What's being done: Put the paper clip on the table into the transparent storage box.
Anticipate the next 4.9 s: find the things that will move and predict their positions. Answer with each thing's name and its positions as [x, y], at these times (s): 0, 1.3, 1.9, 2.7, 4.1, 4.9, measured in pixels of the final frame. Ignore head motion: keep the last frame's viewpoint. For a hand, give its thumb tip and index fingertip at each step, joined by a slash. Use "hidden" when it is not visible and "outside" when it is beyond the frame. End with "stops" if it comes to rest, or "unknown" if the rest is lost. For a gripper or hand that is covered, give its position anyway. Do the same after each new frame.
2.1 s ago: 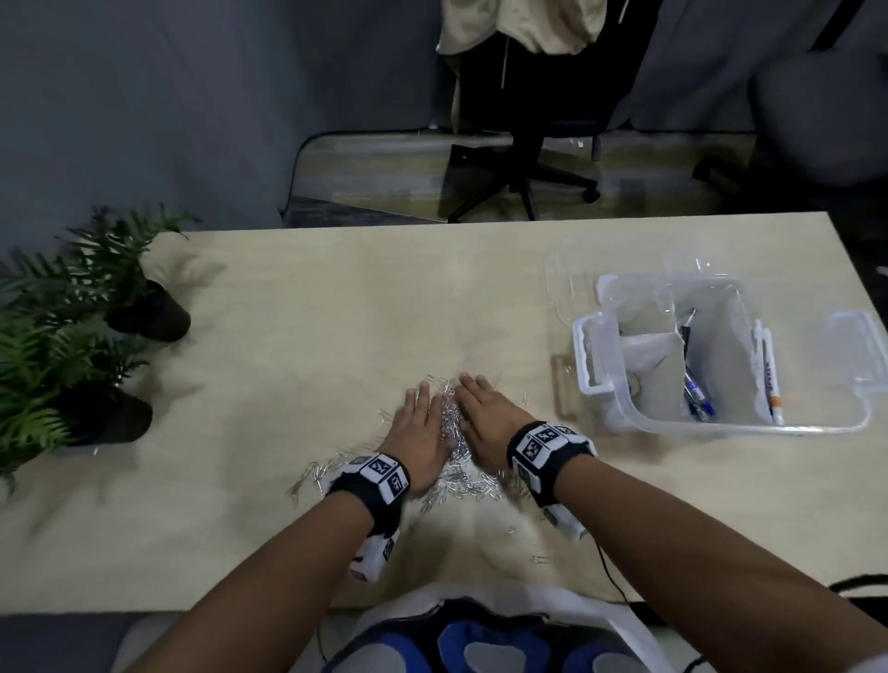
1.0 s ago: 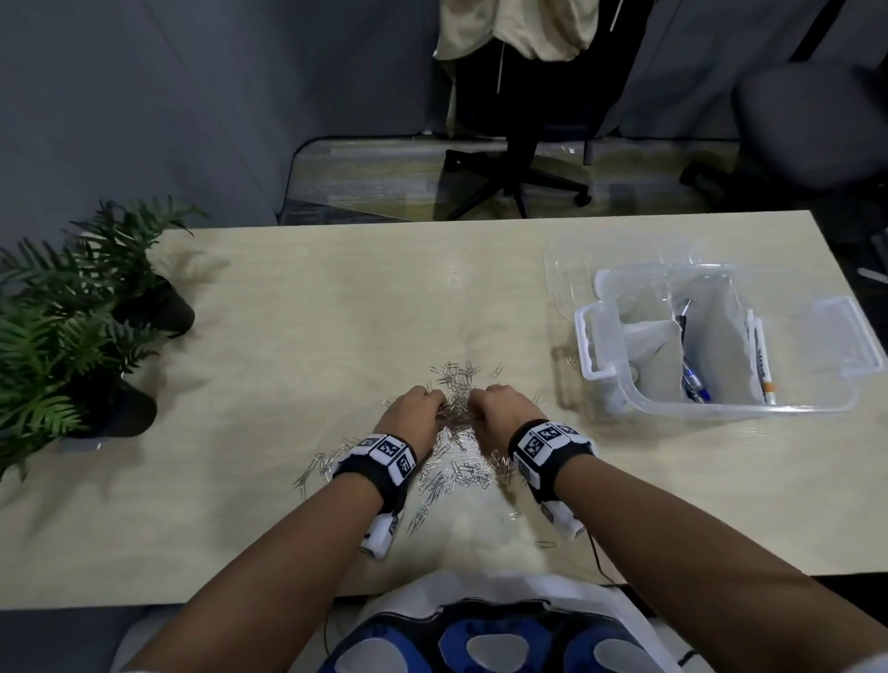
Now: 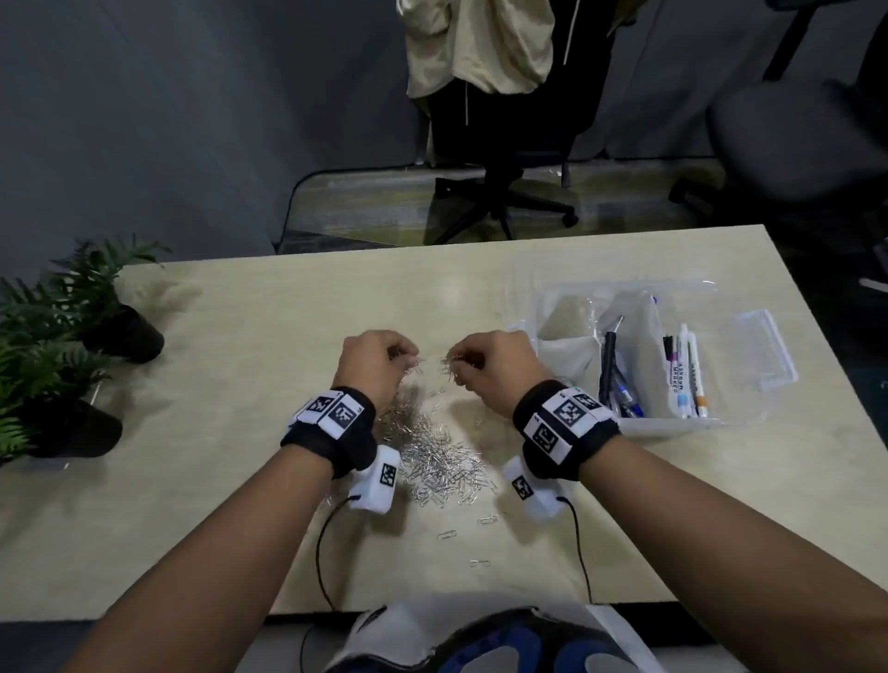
pile of silver paper clips: [433, 455] [433, 455] [406, 442] [408, 442] [404, 446] [427, 456]
small bunch of paper clips: hidden hidden hidden hidden [417, 411] [488, 310]
left hand: [411, 356]/[415, 354] [426, 333]/[443, 331] [377, 473]/[380, 403] [394, 450]/[396, 418] [377, 421]/[383, 422] [458, 290]/[462, 293]
right hand: [454, 360]/[449, 359] [455, 361]/[443, 359] [457, 475]/[457, 428] [431, 457]/[428, 430] [431, 410]/[425, 407] [503, 309]/[497, 301]

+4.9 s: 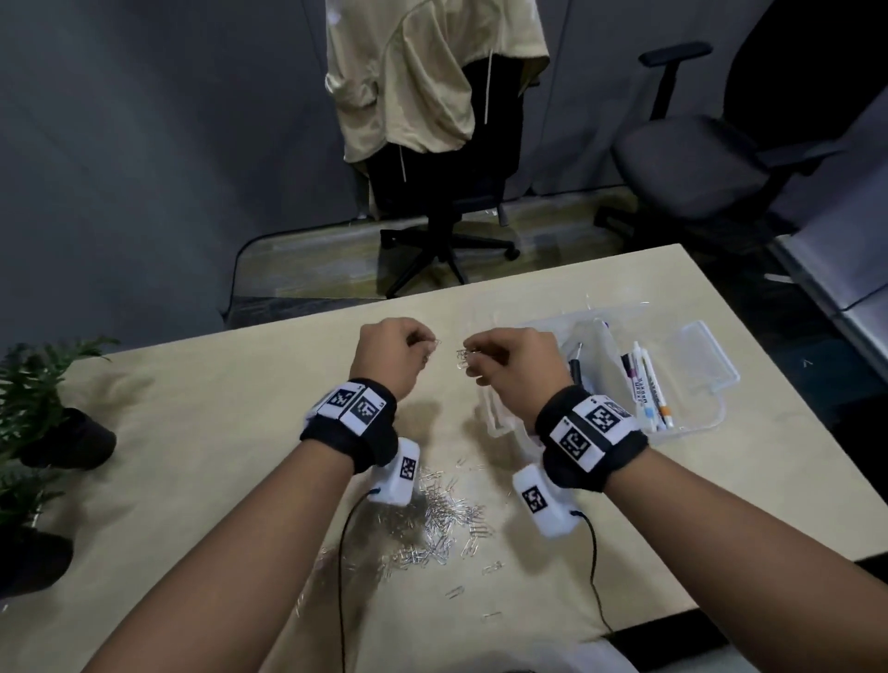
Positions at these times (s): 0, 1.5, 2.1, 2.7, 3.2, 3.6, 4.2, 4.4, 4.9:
pile of silver paper clips: [431, 522] [431, 522] [431, 522] [400, 505] [402, 506] [424, 514] stops
small bunch of paper clips: [461, 358] [525, 326] hidden hidden hidden hidden hidden hidden hidden
small bunch of paper clips: hidden hidden hidden hidden [397, 485] [393, 448] [527, 327] [530, 334] [519, 370]
left hand: [429, 343]/[433, 345] [509, 322]/[519, 327] [384, 493]/[378, 446] [389, 514]/[393, 475] [379, 489]/[387, 490] [375, 447]/[379, 443] [515, 326]/[518, 326] [522, 331]/[524, 320] [484, 318]/[497, 323]
right hand: [476, 356]/[468, 349] [543, 328]/[528, 329] [418, 463]/[422, 430] [418, 511]/[412, 477] [434, 492]/[422, 492] [416, 440]/[410, 438] [546, 341]/[538, 338] [544, 335]/[538, 336] [533, 333]/[514, 337]

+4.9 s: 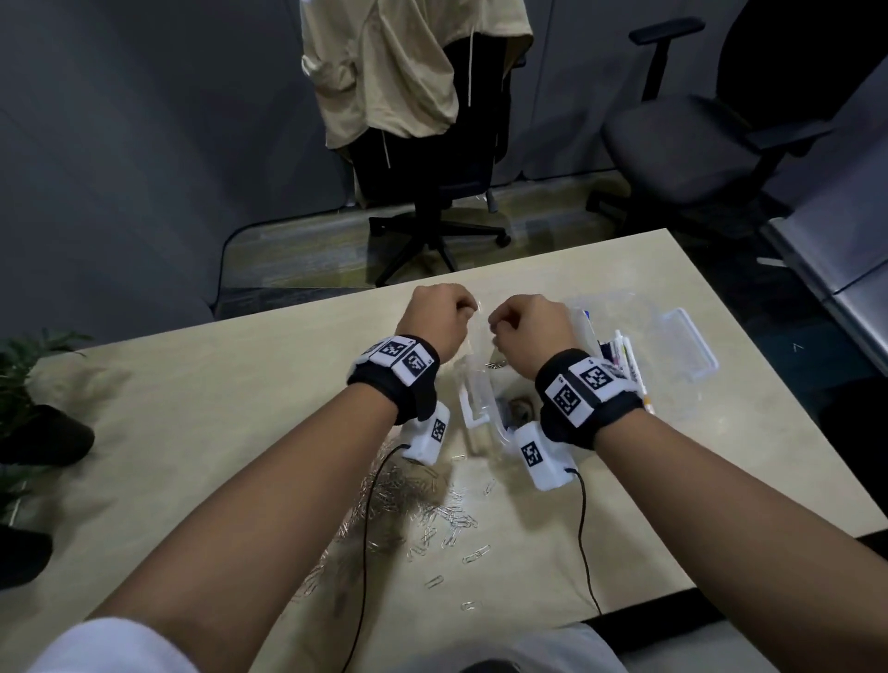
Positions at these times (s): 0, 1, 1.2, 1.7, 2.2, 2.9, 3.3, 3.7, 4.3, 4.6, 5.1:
pile of silver paper clips: [409, 502] [383, 497] [384, 497] [379, 501] [372, 498] [381, 496] [375, 506] [389, 515] stops
small bunch of paper clips: hidden hidden hidden hidden hidden hidden [369, 472] [391, 422] [491, 321] [510, 317] [511, 334]
left hand: [461, 307]/[474, 313] [311, 558]/[266, 523] [319, 572]/[283, 511] [276, 622]/[256, 558] [346, 537]/[344, 486] [365, 505]/[367, 480] [346, 482]/[352, 475] [340, 458]/[348, 450] [453, 332]/[464, 328] [489, 323]/[498, 321] [495, 324]/[507, 319]
right hand: [510, 323]/[490, 327] [440, 527]/[434, 494] [431, 529]/[433, 490] [466, 546]/[469, 495] [395, 521]/[395, 474] [409, 505]/[395, 488] [394, 464]/[387, 461] [398, 424]/[393, 417] [513, 335]/[515, 330] [514, 335]/[514, 330] [529, 328]/[515, 331]

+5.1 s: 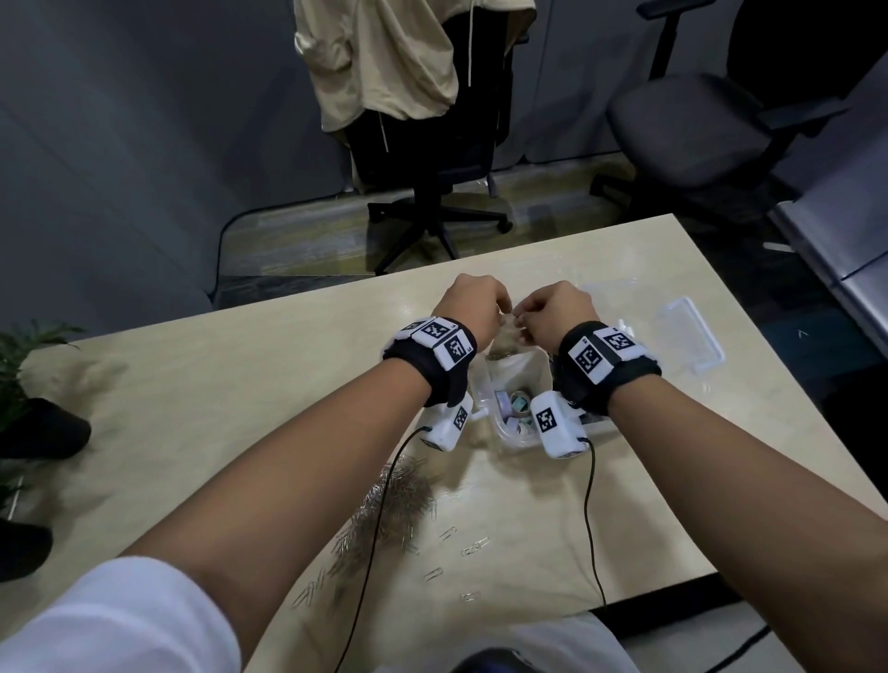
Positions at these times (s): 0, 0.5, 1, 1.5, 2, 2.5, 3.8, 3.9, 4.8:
pile of silver paper clips: [388, 509] [388, 509] [381, 494] [370, 500] [377, 498] [380, 496] [386, 494] [388, 492] [389, 486]
left hand: [495, 315]/[507, 310] [379, 358]/[392, 356] [353, 465]/[370, 417] [291, 499]/[299, 450] [355, 504]/[317, 468] [336, 588]/[309, 478] [379, 588]/[353, 484] [387, 591]/[358, 486] [384, 526]/[349, 457]
right hand: [529, 319]/[515, 322] [432, 355]/[427, 359] [421, 443]/[415, 424] [419, 480]/[391, 445] [401, 460]/[435, 411] [435, 491]/[450, 430] [450, 590]/[461, 524] [458, 609]/[456, 532] [404, 521]/[417, 475]

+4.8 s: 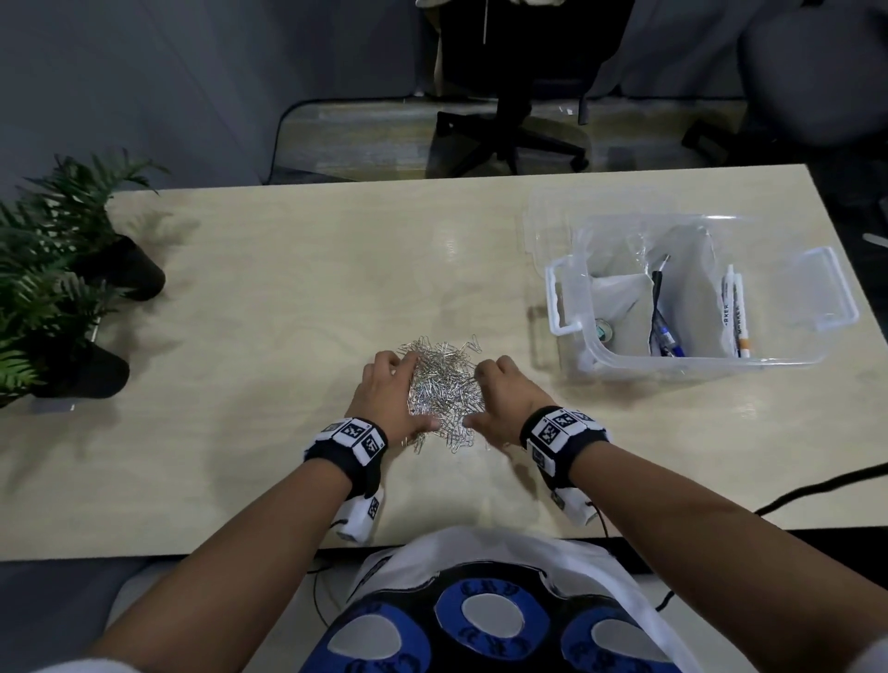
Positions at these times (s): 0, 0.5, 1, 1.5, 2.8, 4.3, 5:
small bunch of paper clips: hidden [431, 388] [440, 370] [443, 337] hidden hidden hidden
left hand: [442, 422]/[415, 352] [425, 397]/[426, 380] [417, 374]/[415, 384] [413, 340]/[417, 352] [604, 213]/[603, 218] [435, 401]/[428, 334] [425, 362]/[425, 358]
right hand: [462, 420]/[480, 382] [449, 404]/[443, 385] [463, 369]/[463, 366] [462, 341]/[461, 335] [632, 243]/[628, 243] [463, 384]/[460, 345] [465, 371]/[454, 363]

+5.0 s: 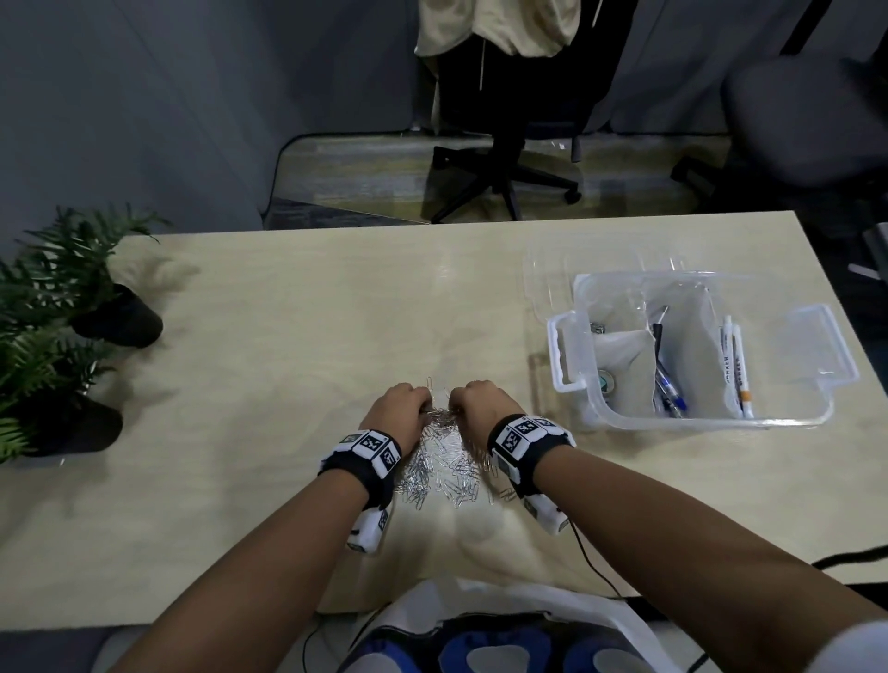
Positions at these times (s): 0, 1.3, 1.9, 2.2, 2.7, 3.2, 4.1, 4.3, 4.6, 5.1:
small bunch of paper clips: [438, 415] [622, 288] [605, 325] hidden hidden hidden hidden hidden hidden hidden
left hand: [426, 412]/[426, 408] [606, 284]/[609, 282] [596, 277]/[601, 281] [516, 280]/[529, 288] [440, 413]/[426, 374] [408, 448]/[394, 399] [429, 463]/[406, 401] [378, 506]/[359, 445] [394, 485]/[387, 456] [380, 517]/[367, 451]
right hand: [467, 422]/[455, 412] [629, 303]/[630, 301] [638, 291]/[624, 297] [592, 280]/[577, 285] [474, 392]/[472, 367] [469, 446]/[466, 391] [556, 494]/[554, 473] [537, 507]/[554, 507] [487, 477]/[506, 479] [468, 507]/[498, 488]

